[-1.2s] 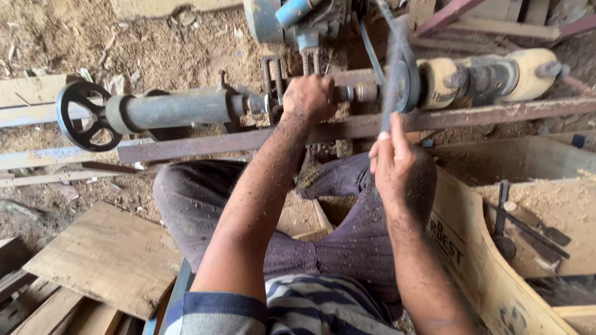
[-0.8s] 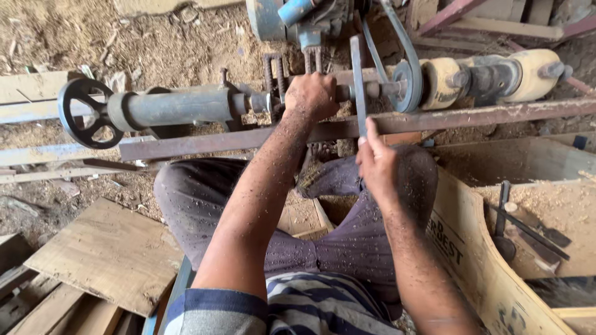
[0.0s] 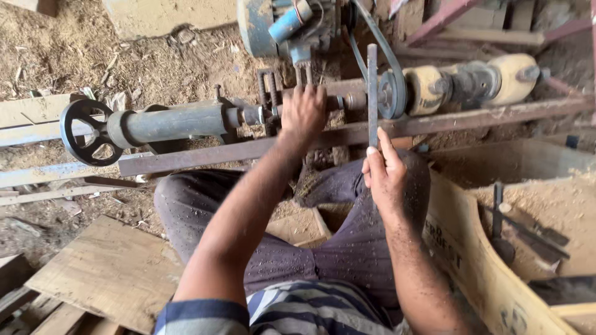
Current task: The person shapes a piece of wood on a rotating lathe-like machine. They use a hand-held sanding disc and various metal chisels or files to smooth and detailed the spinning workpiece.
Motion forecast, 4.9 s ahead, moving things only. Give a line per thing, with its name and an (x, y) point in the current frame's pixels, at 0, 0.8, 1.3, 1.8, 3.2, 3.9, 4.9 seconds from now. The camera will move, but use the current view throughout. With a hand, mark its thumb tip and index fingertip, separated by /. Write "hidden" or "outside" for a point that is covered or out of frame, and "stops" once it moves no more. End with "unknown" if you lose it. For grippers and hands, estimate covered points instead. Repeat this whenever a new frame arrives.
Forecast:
long flat metal file: (372, 104) (365, 96) (334, 112) (352, 105) (402, 180) (406, 179) (410, 178)
turned wooden workpiece: (312, 106) (312, 107) (310, 108) (312, 107) (322, 95) (310, 96) (324, 94)
left hand: (321, 102)/(321, 83) (325, 108)/(313, 93) (324, 105)/(315, 95) (324, 107)/(315, 97) (343, 107)/(328, 96) (318, 106)/(316, 83) (348, 100)/(338, 79)
right hand: (370, 151)/(378, 127) (369, 145)/(374, 122) (352, 149)/(353, 130) (356, 146)/(363, 125) (400, 217)/(410, 194) (401, 214)/(407, 193) (403, 217)/(401, 209)

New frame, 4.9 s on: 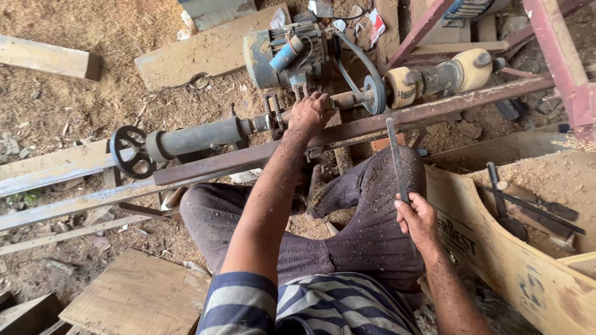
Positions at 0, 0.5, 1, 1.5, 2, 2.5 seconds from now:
turned wooden workpiece: (317, 107) (318, 109) (313, 110) (304, 113) (307, 113) (312, 116)
left hand: (337, 109)/(327, 95) (333, 119)/(325, 106) (326, 105)/(324, 100) (286, 129)/(282, 108) (290, 130)/(281, 115) (318, 114)/(316, 111)

